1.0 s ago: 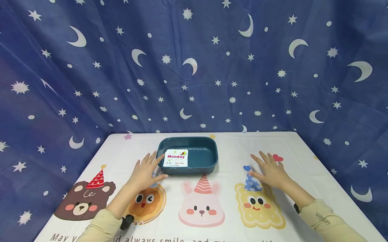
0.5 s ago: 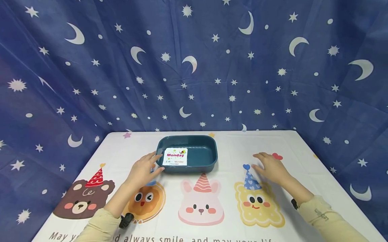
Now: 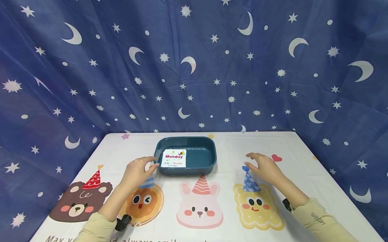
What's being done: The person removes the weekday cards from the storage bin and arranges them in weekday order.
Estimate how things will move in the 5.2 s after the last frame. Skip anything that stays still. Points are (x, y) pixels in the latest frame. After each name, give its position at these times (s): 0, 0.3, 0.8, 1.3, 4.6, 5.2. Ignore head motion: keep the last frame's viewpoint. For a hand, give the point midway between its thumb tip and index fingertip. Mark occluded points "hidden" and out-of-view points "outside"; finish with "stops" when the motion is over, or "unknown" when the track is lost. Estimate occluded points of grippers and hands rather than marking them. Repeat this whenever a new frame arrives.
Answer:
Monday card: (174, 158) (174, 158) (174, 158) (174, 158) hidden (181, 151)
left hand: (157, 161) (152, 159) (149, 156) (152, 150) (156, 151) (156, 152)
right hand: (245, 160) (236, 157) (220, 156) (202, 155) unknown

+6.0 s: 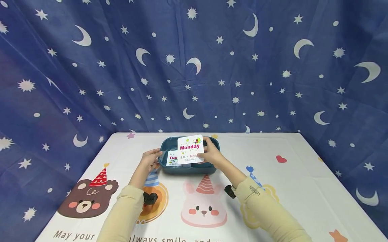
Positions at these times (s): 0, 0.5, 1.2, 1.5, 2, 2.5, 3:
Monday card: (190, 149) (202, 147) (220, 157) (228, 160) (240, 163) (241, 161) (238, 155)
right hand: (198, 146) (212, 143) (231, 151) (238, 154) (249, 159) (250, 156) (247, 151)

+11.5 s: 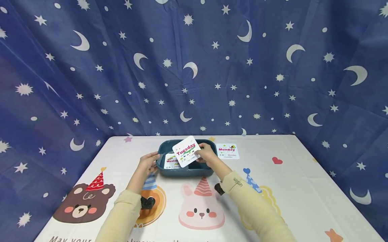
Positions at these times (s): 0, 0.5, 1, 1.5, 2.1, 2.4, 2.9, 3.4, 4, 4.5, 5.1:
Tuesday card: (187, 151) (192, 151) (201, 158) (219, 167) (239, 172) (246, 174) (254, 166) (255, 151) (251, 147) (250, 151) (249, 152)
right hand: (194, 150) (200, 151) (210, 153) (226, 160) (248, 165) (255, 167) (263, 161) (263, 148) (256, 144) (255, 149) (257, 153)

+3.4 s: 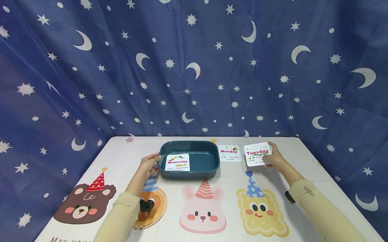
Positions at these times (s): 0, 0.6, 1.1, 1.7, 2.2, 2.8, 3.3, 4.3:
right hand: (266, 151) (259, 146) (258, 151) (260, 156) (262, 155) (260, 152) unknown

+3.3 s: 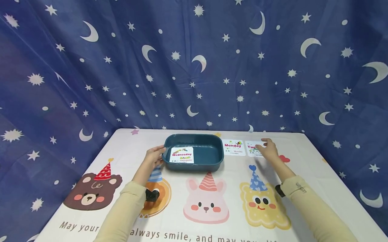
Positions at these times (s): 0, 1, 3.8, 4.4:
Wednesday card: (182, 155) (182, 155) hidden (187, 149)

